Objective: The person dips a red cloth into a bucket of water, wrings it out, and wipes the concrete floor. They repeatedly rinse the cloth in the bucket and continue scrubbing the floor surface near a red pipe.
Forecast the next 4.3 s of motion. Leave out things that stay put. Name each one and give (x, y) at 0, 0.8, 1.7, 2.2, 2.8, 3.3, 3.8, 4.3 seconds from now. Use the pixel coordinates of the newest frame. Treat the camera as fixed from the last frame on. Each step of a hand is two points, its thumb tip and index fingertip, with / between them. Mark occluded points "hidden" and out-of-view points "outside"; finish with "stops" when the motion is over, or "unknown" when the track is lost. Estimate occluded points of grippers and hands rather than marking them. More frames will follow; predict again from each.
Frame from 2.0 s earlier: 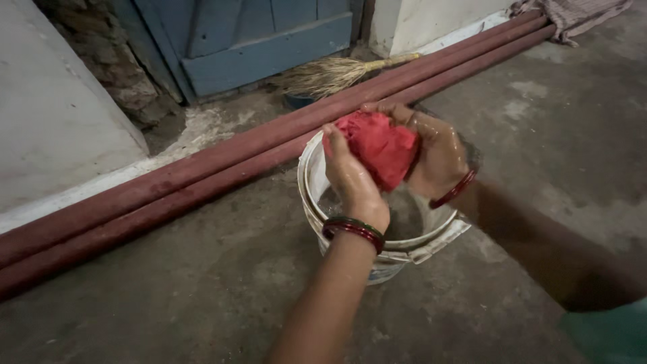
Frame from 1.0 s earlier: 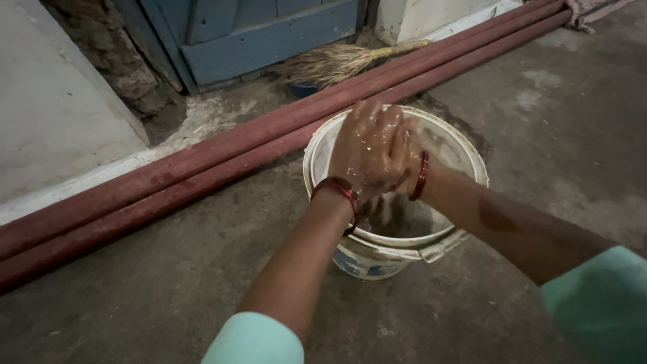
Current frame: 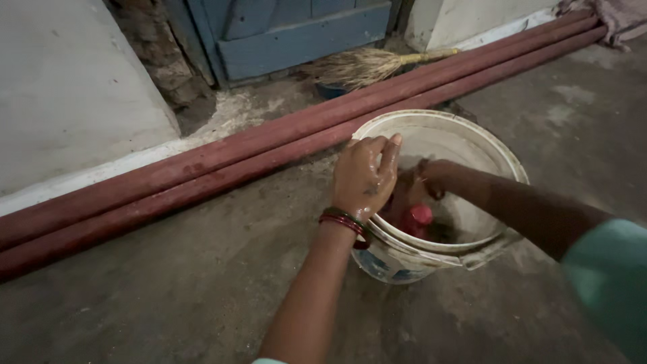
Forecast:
red cloth: (416, 218) (436, 158) (278, 168) (197, 228) (206, 257) (121, 290) (294, 201) (138, 292)
left hand: (398, 137)/(388, 159) (390, 103)/(415, 131) (244, 160)/(221, 142) (145, 202)/(135, 200) (142, 307)/(123, 288) (119, 314)/(97, 298) (139, 310)/(117, 296) (125, 311)/(103, 294)
right hand: (405, 211)/(388, 197) (428, 104)/(425, 130) (296, 163)/(294, 147) (279, 159)/(274, 154) (204, 289)/(223, 245) (131, 313)/(119, 292) (268, 222)/(266, 206) (157, 300)/(149, 290)

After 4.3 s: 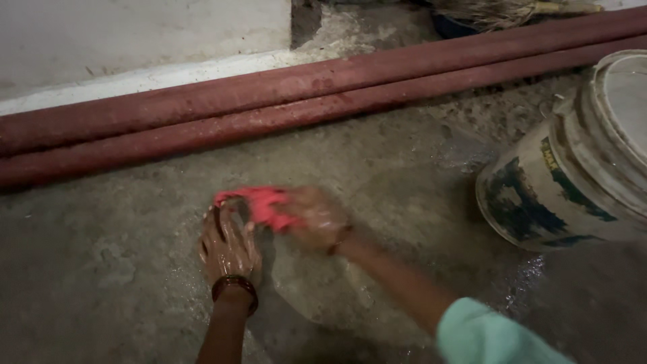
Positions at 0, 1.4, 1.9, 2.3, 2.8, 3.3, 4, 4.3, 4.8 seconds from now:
red cloth: (268, 206) (373, 207) (351, 173) (367, 163) (326, 220) (314, 146) (301, 159) (321, 194) (329, 186)
left hand: (248, 224)/(221, 201) (261, 226)/(249, 200) (247, 221)/(238, 201) (246, 221)/(237, 201) (240, 223)/(228, 200) (231, 220)/(223, 206) (240, 221)/(221, 201) (246, 223)/(228, 198) (275, 202)/(260, 181)
right hand: (288, 219)/(278, 206) (355, 235)/(346, 220) (376, 182)/(380, 176) (340, 179)/(347, 156) (346, 274)/(324, 251) (324, 165)/(314, 144) (277, 199)/(278, 175) (357, 220)/(340, 199) (312, 241)/(303, 205)

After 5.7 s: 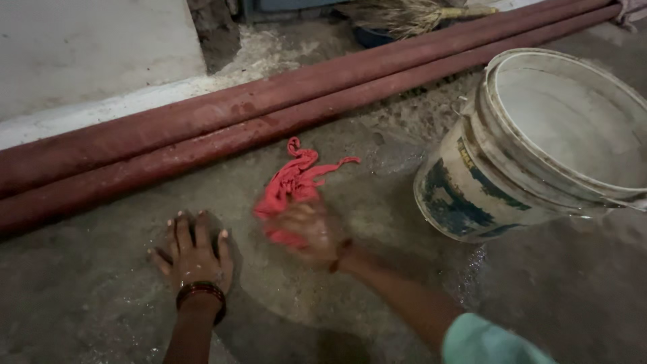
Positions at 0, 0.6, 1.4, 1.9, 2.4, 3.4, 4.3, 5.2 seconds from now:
red cloth: (290, 194) (268, 185) (312, 154) (329, 188) (266, 183) (231, 212) (324, 209) (319, 177)
left hand: (221, 233)/(199, 213) (219, 236)/(197, 216) (217, 235)/(193, 215) (206, 237)/(191, 219) (214, 232)/(194, 219) (209, 234)/(189, 218) (220, 237)/(203, 226) (211, 238)/(185, 213)
right hand: (288, 244)/(276, 225) (259, 202)/(260, 181) (276, 171)/(303, 148) (327, 212)/(326, 188) (245, 219)/(246, 195) (243, 223)/(240, 198) (336, 238)/(328, 210) (321, 196)/(323, 178)

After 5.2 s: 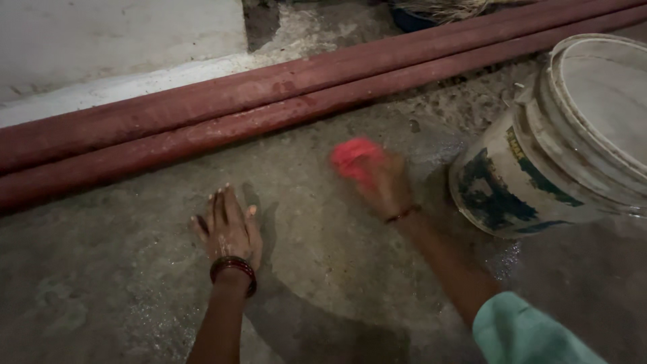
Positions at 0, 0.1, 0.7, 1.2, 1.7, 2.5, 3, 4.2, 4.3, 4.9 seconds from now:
red cloth: (357, 160) (412, 136) (269, 203) (364, 121) (327, 177) (371, 192) (285, 173) (317, 193) (335, 179) (213, 218)
left hand: (248, 210)/(226, 183) (251, 207)/(229, 188) (243, 205)/(220, 186) (255, 207)/(231, 186) (249, 218)/(223, 194) (238, 252)/(220, 222) (231, 253)/(208, 225) (236, 253)/(217, 220) (237, 253)/(217, 220) (210, 252)/(169, 230)
right hand: (357, 179)/(361, 162) (393, 152)/(406, 136) (290, 235)/(278, 209) (342, 136)/(351, 126) (347, 182)/(333, 178) (382, 185)/(366, 180) (278, 195)/(271, 179) (329, 207)/(331, 187) (340, 196)/(345, 178) (239, 249)/(216, 225)

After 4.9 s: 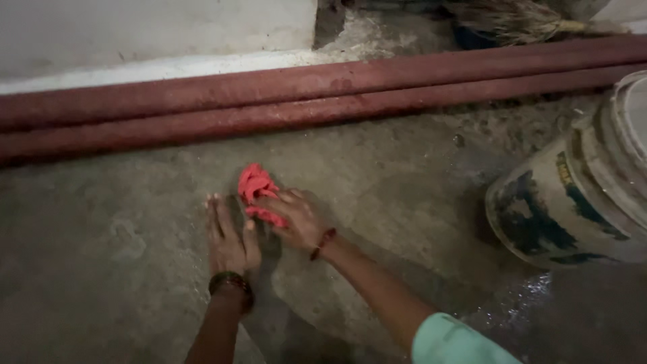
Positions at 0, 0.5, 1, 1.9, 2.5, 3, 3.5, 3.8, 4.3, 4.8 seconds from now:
red cloth: (260, 193) (442, 138) (274, 212) (250, 193) (377, 193) (536, 126) outside hidden hidden hidden
left hand: (254, 222)/(222, 198) (267, 223)/(241, 201) (256, 219)/(228, 196) (245, 219)/(221, 196) (283, 212)/(257, 202) (586, 63)/(534, 55) outside outside outside outside
right hand: (278, 224)/(262, 199) (422, 146)/(430, 133) (300, 244)/(278, 225) (269, 225)/(247, 205) (366, 215)/(372, 196) (546, 138)/(513, 94) outside (596, 153)/(578, 149) (556, 186)/(539, 181) (568, 202)/(547, 194)

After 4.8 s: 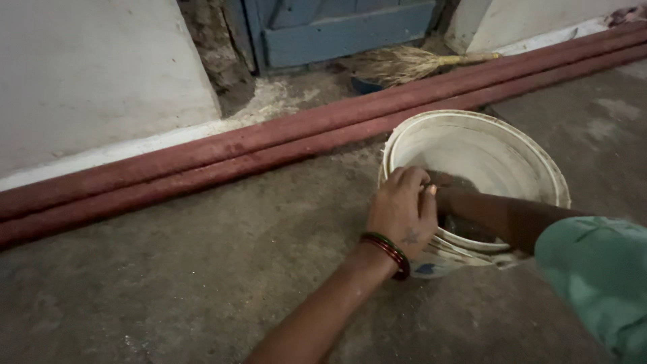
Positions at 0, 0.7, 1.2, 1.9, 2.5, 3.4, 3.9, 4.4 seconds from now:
red cloth: hidden (442, 209) (526, 106) (476, 127) (498, 106) (457, 199) (444, 229) (449, 186)
left hand: (430, 187)/(426, 179) (439, 175)/(425, 166) (417, 116)/(438, 156) (613, 171)/(529, 105) (522, 169)/(529, 134) (442, 151)/(432, 142) (442, 150)/(434, 144) (445, 116)/(434, 134)
right hand: (427, 224)/(416, 218) (435, 213)/(419, 203) (542, 134)/(533, 113) (545, 116)/(507, 114) (495, 135)/(467, 124) (431, 226)/(420, 217) (435, 229)/(422, 221) (448, 189)/(427, 167)

